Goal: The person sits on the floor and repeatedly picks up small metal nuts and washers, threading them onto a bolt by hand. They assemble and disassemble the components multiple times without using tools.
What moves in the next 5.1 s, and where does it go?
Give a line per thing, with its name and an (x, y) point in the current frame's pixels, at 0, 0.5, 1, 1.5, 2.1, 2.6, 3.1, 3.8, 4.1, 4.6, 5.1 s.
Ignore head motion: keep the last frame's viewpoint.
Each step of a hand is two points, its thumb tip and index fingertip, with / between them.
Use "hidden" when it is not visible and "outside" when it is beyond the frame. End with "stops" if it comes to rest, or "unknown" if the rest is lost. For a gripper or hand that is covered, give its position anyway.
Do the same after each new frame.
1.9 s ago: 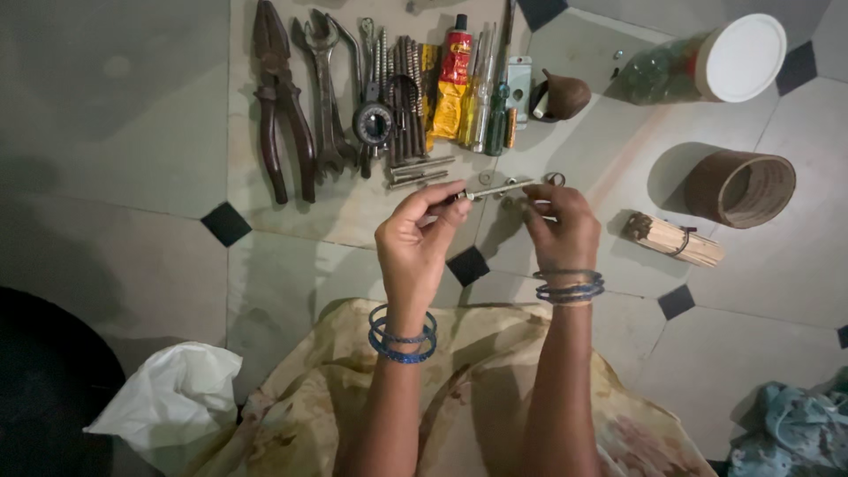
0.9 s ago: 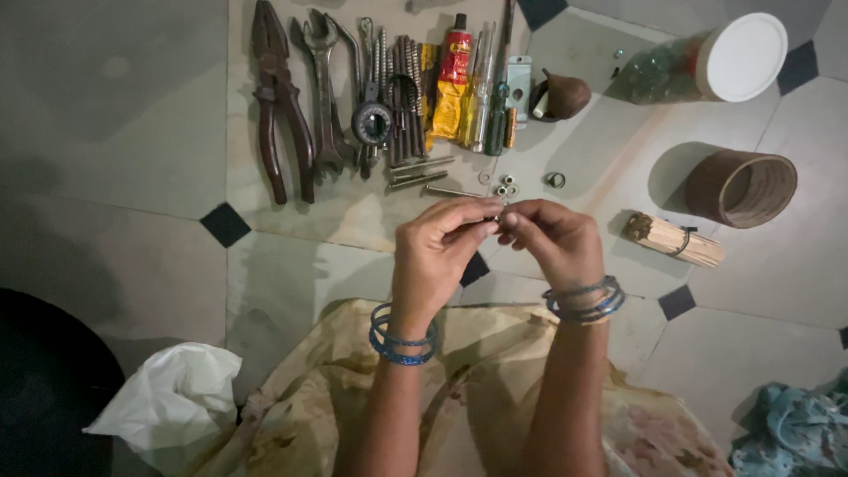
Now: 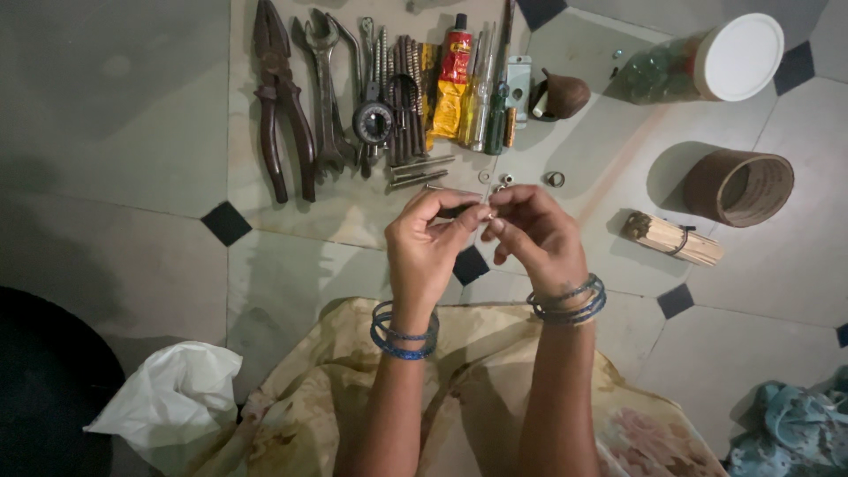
left hand: (479, 209)/(477, 202) (490, 218)/(493, 192) (491, 216)/(493, 198) (487, 206)/(476, 212) (492, 212)/(485, 191) (495, 221)/(499, 198) (493, 220)/(494, 200) (488, 214)/(484, 197) stops
right hand: (498, 224)/(498, 205) (503, 224)/(510, 206) (508, 211)/(500, 221) (512, 211)/(502, 215) (505, 230)/(507, 212) (513, 222)/(518, 206) (515, 216)/(510, 210) (524, 216)/(522, 212) (510, 210)/(503, 204) (511, 207)/(504, 201) (507, 214)/(505, 204)

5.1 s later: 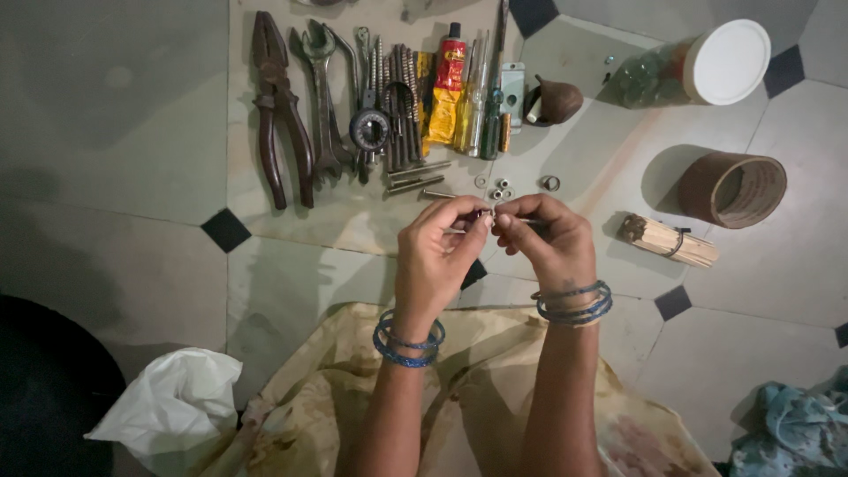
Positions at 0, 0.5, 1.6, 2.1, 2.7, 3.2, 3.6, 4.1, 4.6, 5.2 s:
long steel bolt: (504, 216) (502, 218) (514, 208) (520, 187) (498, 227) (496, 227) (497, 215) (492, 215) (491, 219) (487, 223)
steel hex nut: (488, 213) (488, 214) (492, 208) (521, 201) (504, 224) (502, 228) (506, 212) (501, 214) (499, 217) (497, 221)
left hand: (485, 219)/(485, 204) (486, 220)/(487, 203) (472, 205)/(476, 196) (487, 212)/(486, 199) (493, 233)/(500, 208) (499, 237)/(498, 212) (503, 231)/(490, 196) (496, 228)/(478, 194) (497, 226)/(495, 205) (508, 227)/(484, 201)
right hand: (505, 219)/(502, 209) (505, 220)/(503, 210) (520, 223)/(535, 184) (519, 205)/(513, 186) (514, 237)/(517, 217) (517, 226)/(519, 207) (525, 212)/(537, 198) (523, 211)/(534, 206) stops

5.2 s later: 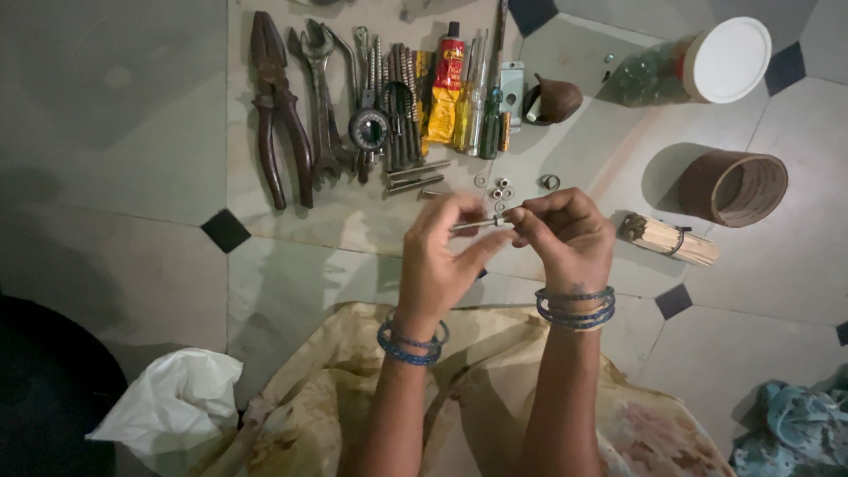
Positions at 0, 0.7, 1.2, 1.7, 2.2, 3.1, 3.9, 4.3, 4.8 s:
long steel bolt: (488, 223) (491, 225) (492, 224) (494, 221) (493, 224) (490, 222) (498, 226) (518, 178) (511, 202)
steel hex nut: (498, 221) (499, 222) (496, 224) (503, 220) (498, 223) (497, 221) (513, 204) (521, 196) (511, 206)
left hand: (509, 228)/(485, 201) (506, 227)/(493, 214) (495, 212)/(488, 208) (500, 235)/(489, 210) (508, 227)/(499, 208) (499, 233)/(487, 199) (500, 224)/(484, 226) (495, 211)/(498, 192) (491, 218)/(490, 205)
right hand: (522, 213)/(531, 208) (525, 214)/(533, 211) (525, 214)/(532, 212) (529, 211)/(536, 213) (523, 211)/(532, 211) (526, 207)/(532, 211) (522, 210)/(525, 207) (536, 198)/(522, 200) (532, 199)/(523, 184)

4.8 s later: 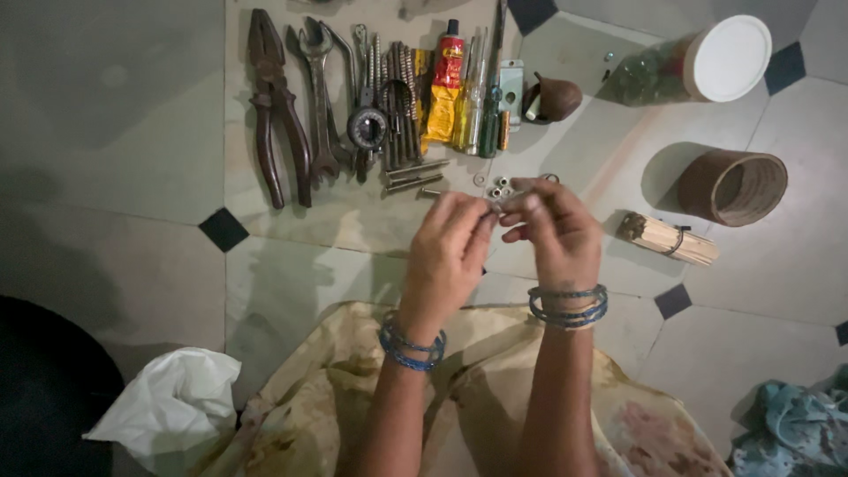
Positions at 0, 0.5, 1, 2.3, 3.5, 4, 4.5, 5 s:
long steel bolt: (509, 203) (509, 219) (496, 222) (499, 215) (489, 224) (520, 217) (511, 206) (507, 206)
steel hex nut: (509, 207) (498, 219) hidden (494, 215) hidden (508, 221) (509, 206) (502, 207)
left hand: (489, 219)/(488, 205) (495, 223)/(492, 204) (496, 227)/(490, 215) (481, 209)/(467, 203) (482, 213)/(475, 231) (495, 228)/(499, 201) (503, 236)/(487, 206) (487, 216)/(485, 208)
right hand: (530, 200)/(521, 185) (512, 232)/(517, 218) (507, 213)/(499, 219) (522, 218)/(520, 203) (495, 224)/(490, 222) (522, 209)/(525, 206) (510, 216)/(526, 174) (551, 192)/(554, 170)

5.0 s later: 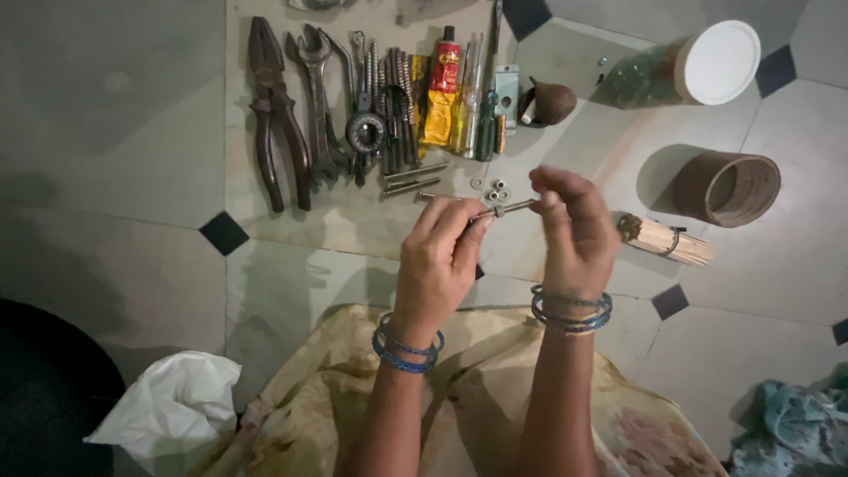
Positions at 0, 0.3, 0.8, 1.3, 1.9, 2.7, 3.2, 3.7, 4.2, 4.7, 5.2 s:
long steel bolt: (504, 209) (491, 217) (471, 200) (475, 199) (475, 201) (474, 200) (474, 200) (475, 203) stops
steel hex nut: (498, 211) (488, 207) (471, 200) (479, 198) (481, 198) (484, 196) (486, 195) (486, 199) (491, 195) (492, 196) (498, 199)
left hand: (484, 219)/(482, 212) (491, 221)/(486, 213) (453, 206)/(450, 204) stops
right hand: (547, 195)/(550, 173) (505, 217)/(504, 206) (519, 215)/(492, 217) (537, 217)/(517, 189) (540, 212)/(519, 194) (523, 215)/(491, 192) (528, 205)/(506, 200) (516, 212)/(503, 212) (526, 214)/(508, 188) (536, 213)/(519, 192) (535, 216)/(508, 203)

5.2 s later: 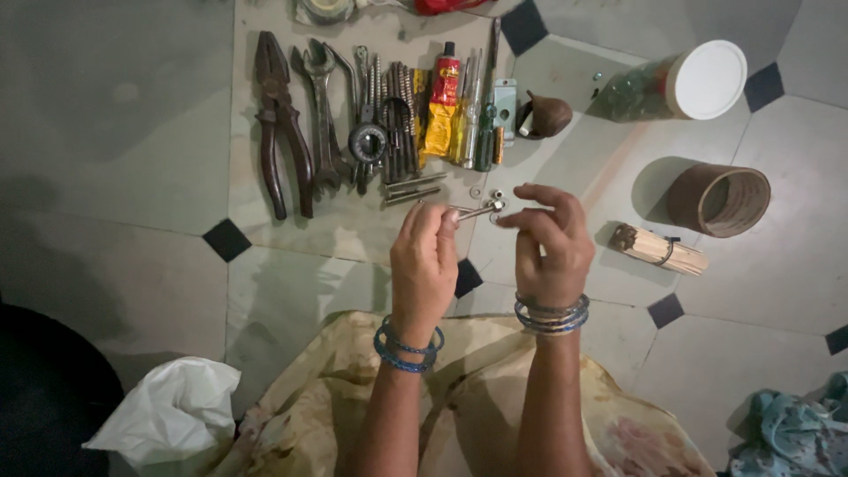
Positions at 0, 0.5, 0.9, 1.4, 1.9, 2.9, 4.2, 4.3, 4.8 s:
long steel bolt: (470, 213) (471, 216) (474, 217) (483, 227) (498, 218) (489, 226) (472, 207) stops
flat metal washer: hidden hidden hidden hidden (482, 217) (494, 226) (529, 205) (499, 197) (494, 181)
left hand: (451, 212)/(450, 209) (453, 213)/(449, 212) (457, 215)/(455, 216) (470, 222)/(473, 213) (470, 229)/(471, 206) (482, 229)/(482, 220) (448, 223)/(450, 211) stops
right hand: (531, 222)/(504, 210) (528, 223)/(502, 202) (509, 213)/(501, 202) (503, 227)/(498, 217) (523, 219)/(517, 212) (504, 225)/(503, 213) (538, 210)/(536, 194) (518, 214)/(513, 193) (506, 221)/(500, 190)

